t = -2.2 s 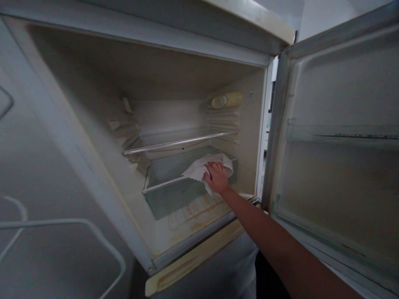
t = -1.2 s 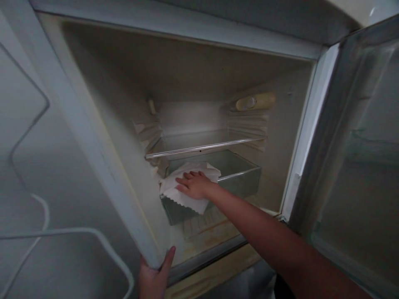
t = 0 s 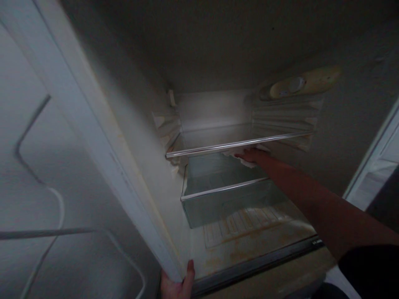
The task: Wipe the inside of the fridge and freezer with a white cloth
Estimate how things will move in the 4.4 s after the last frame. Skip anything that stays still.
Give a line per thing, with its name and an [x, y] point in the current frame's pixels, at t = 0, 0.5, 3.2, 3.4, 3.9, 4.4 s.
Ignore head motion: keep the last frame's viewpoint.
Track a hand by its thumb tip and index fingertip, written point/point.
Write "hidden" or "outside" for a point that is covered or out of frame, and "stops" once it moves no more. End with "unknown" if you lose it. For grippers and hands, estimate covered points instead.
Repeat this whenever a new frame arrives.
white cloth: [204, 168] [198, 174] hidden hidden [265, 141] hidden

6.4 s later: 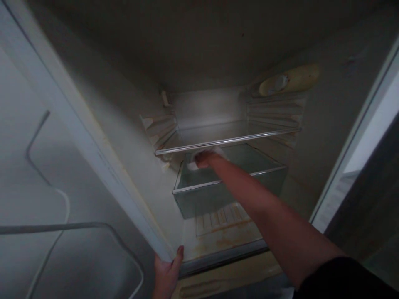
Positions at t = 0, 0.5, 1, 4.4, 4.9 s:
white cloth: [205, 159] [240, 153] [232, 163] [293, 185] [295, 180]
right hand: [196, 166]/[196, 161] [234, 156]/[238, 151] [223, 169]/[229, 157] [306, 184]/[286, 170] [320, 184]/[310, 170]

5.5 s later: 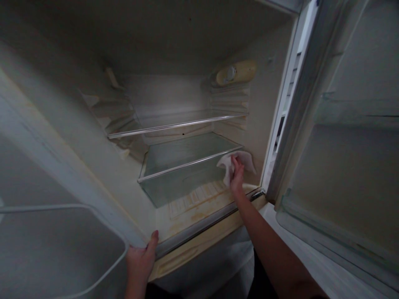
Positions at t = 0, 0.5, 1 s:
white cloth: [236, 164] [236, 166] [213, 167]
left hand: [156, 231]/[148, 230] [156, 230]/[141, 225] [156, 230]/[142, 225]
right hand: [243, 166]/[234, 158] [232, 155]/[243, 153] [194, 167]/[213, 159]

